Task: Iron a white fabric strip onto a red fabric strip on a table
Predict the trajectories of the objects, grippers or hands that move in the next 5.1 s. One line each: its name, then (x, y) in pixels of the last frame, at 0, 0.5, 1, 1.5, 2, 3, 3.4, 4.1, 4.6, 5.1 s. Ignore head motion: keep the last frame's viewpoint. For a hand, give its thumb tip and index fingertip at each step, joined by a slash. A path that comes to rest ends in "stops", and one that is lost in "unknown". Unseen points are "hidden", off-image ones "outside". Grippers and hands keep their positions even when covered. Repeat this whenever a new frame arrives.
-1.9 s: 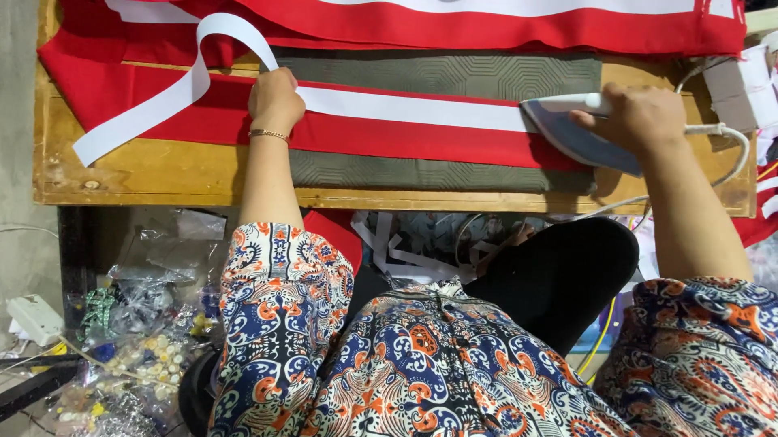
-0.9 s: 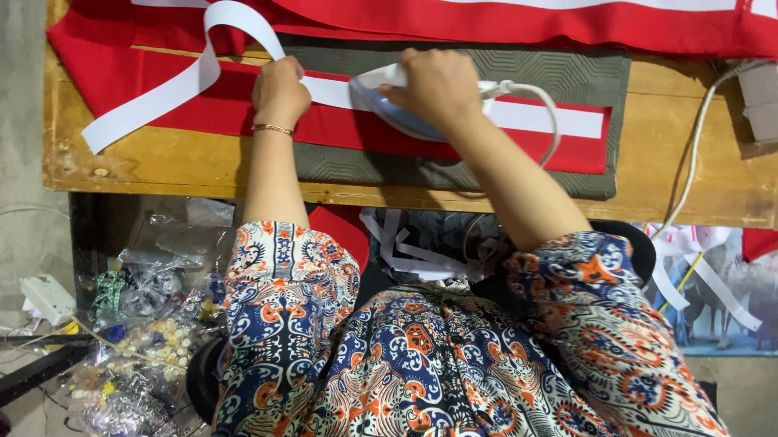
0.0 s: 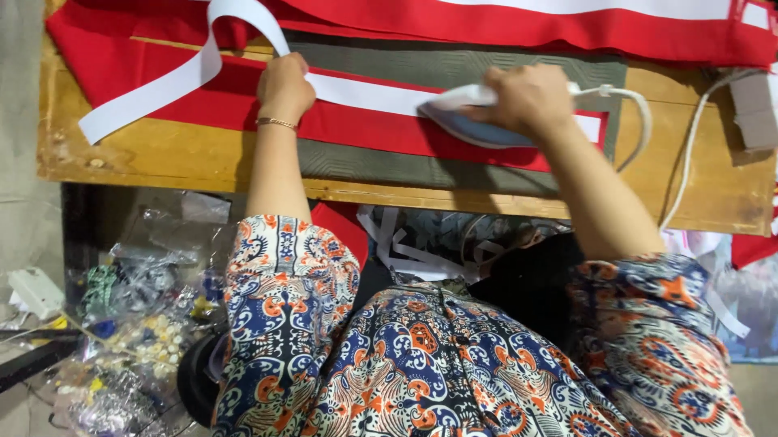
blue and white electric iron: (484, 117) (383, 106) (589, 134) (495, 125) (391, 107) (480, 123) (399, 111) (616, 147) (426, 117) (525, 122)
left hand: (298, 85)/(307, 76) (295, 84)/(298, 72) (299, 85)/(307, 75) (296, 88)/(305, 77) (285, 80)/(291, 66) (292, 83)/(301, 66) (290, 82)/(295, 62) (296, 84)/(306, 68) (295, 90)/(302, 71) (292, 84)/(300, 72)
right hand: (461, 112)/(501, 94) (354, 93)/(383, 70) (574, 118)/(618, 109) (471, 118)/(510, 102) (363, 99)/(393, 77) (457, 116)/(498, 98) (373, 101)/(404, 76) (608, 134)/(655, 122) (401, 111)/(435, 93) (505, 106)/(548, 96)

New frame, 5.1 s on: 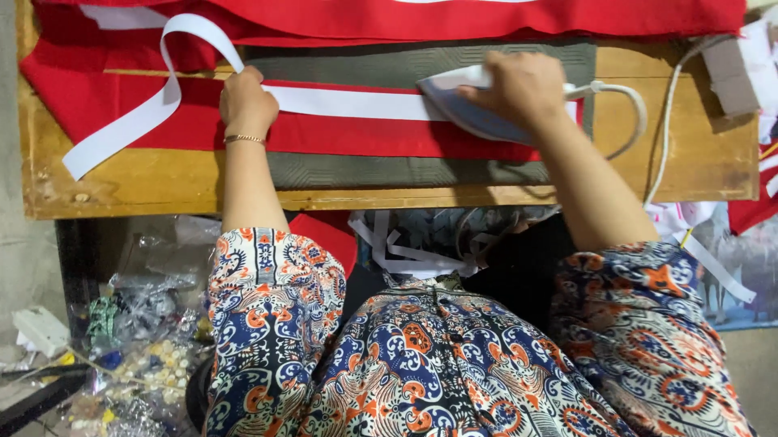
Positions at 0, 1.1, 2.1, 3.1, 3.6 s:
blue and white electric iron: (484, 104) (657, 44) (646, 58) stops
white fabric strip: (278, 100) (279, 93) (291, 100) (349, 110) (386, 109)
red fabric strip: (280, 132) (280, 132) (280, 132) (335, 143) (377, 141)
left hand: (255, 94)/(262, 82) (262, 98)/(255, 74) (490, 102)/(483, 97) (504, 117)/(500, 88) (385, 90)/(370, 73)
right hand: (457, 90)/(498, 76) (618, 82)/(650, 60) (587, 146)/(591, 149) (585, 150)/(601, 148) (633, 139)/(667, 134)

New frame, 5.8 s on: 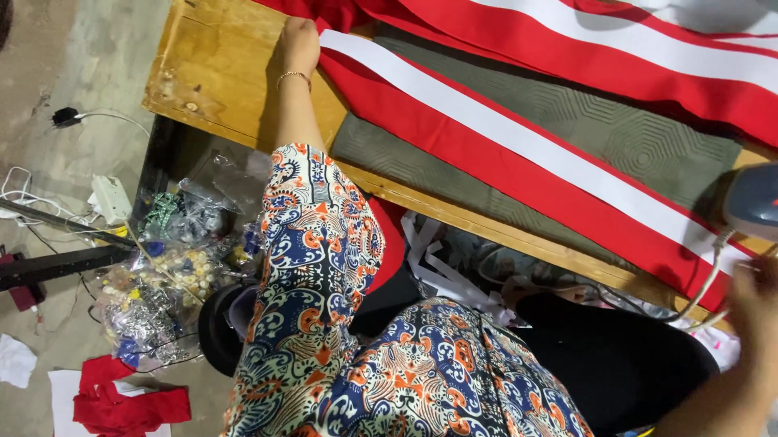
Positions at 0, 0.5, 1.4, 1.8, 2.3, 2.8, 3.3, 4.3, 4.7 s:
white fabric strip: (608, 189) (614, 186) (640, 170) (608, 164) (566, 169) (577, 164) (595, 171) (595, 171) (582, 166)
red fabric strip: (596, 216) (599, 211) (622, 199) (592, 192) (552, 195) (564, 191) (581, 197) (581, 197) (559, 188)
left hand: (304, 32)/(307, 42) (327, 31)/(322, 42) (347, 49)/(334, 35) (345, 48)/(342, 39) (320, 37)/(312, 37) (320, 38)/(301, 53) (335, 35)/(308, 30) (492, 161)/(491, 133) (504, 164)/(491, 137)
right hand: (742, 272)/(740, 272) (626, 227)/(638, 224) (656, 214)/(668, 215) (645, 219)/(650, 223) (619, 229)/(656, 215) (608, 212)/(657, 202) (607, 203)/(657, 194) (578, 199)/(626, 188) (551, 197)/(595, 178)

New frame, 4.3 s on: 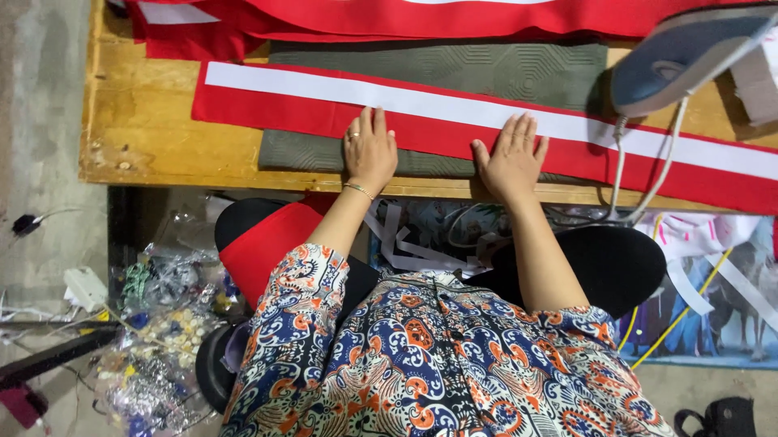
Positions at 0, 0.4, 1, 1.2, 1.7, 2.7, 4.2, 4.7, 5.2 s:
blue and white electric iron: (681, 58) (681, 58) (681, 58) (681, 58) (681, 58) (534, 139) (432, 98) (525, 118) (351, 90)
white fabric strip: (496, 117) (484, 116) (459, 107) stops
red fabric strip: (489, 142) (473, 142) (455, 138) stops
left hand: (391, 135)/(380, 109) (400, 133)/(381, 113) (415, 133)/(388, 110) (408, 130)/(389, 108) (410, 131)/(390, 107) (403, 129)/(385, 103) (308, 84)/(295, 78) (308, 86)/(288, 71) (292, 97)/(278, 77)
right hand: (473, 142)/(513, 120) (445, 147)/(482, 119) (465, 147)/(509, 119) (520, 129)/(560, 101) (508, 131)/(542, 102) (525, 134)/(561, 109) (407, 88)/(446, 71) (514, 107)/(554, 85) (330, 80)/(362, 55)

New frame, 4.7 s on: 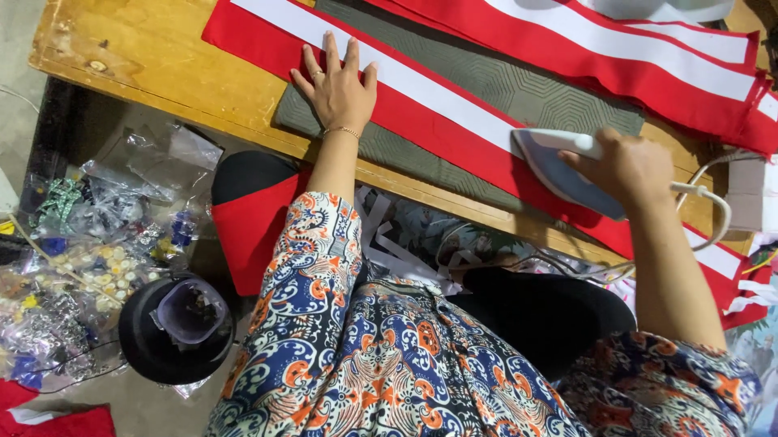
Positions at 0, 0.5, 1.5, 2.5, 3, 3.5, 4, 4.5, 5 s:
blue and white electric iron: (574, 172) (423, 88) (492, 121) (493, 122) (619, 195) (475, 114) (458, 108) (619, 198) (487, 123)
left hand: (372, 64)/(353, 38) (349, 68)/(340, 41) (369, 64)/(357, 48) (369, 64)/(360, 47) (370, 67)/(360, 47) (364, 70)/(356, 48) (370, 65)/(361, 51) (375, 66)/(363, 51) (365, 71)/(361, 50)
right hand: (564, 157)/(606, 149) (402, 68)/(441, 54) (464, 100)/(502, 97) (471, 109)/(509, 96) (612, 182)/(656, 176) (451, 95)/(490, 84) (430, 86)/(469, 79) (611, 182)/(657, 177) (463, 104)/(507, 98)

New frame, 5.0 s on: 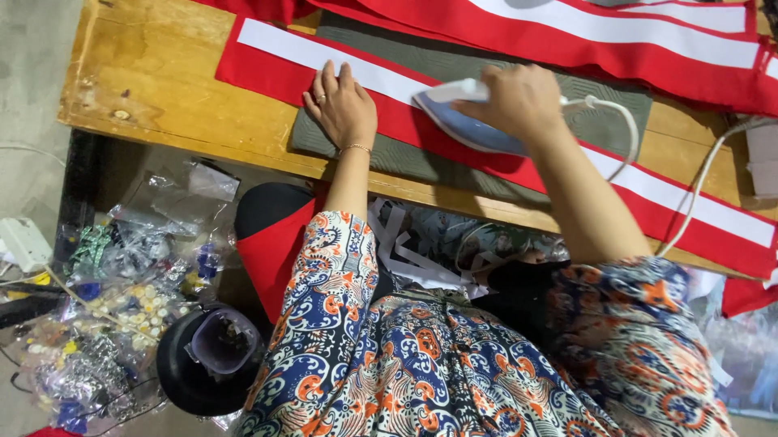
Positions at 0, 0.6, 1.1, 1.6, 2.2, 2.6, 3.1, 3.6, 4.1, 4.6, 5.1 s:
blue and white electric iron: (477, 118) (509, 131) (599, 163) (448, 95) (593, 162) (574, 153) (406, 78) (414, 77) (413, 85) (438, 95) (580, 152)
left hand: (354, 83)/(348, 65) (365, 80)/(348, 67) (367, 79)/(346, 65) (355, 76)/(349, 66) (364, 78)/(352, 66) (358, 86)/(354, 66) (343, 91)/(337, 64) (351, 88)/(337, 62) (350, 86)/(335, 59) (360, 79)/(341, 61) (371, 78)/(344, 58)
right hand: (451, 103)/(494, 92) (491, 127)/(520, 109) (591, 157)/(636, 145) (421, 75)/(457, 70) (576, 143)/(618, 140) (557, 143)/(602, 134) (377, 58)/(416, 51) (386, 55)/(426, 45) (386, 72)/(422, 51) (412, 80)/(448, 64) (569, 137)/(613, 130)

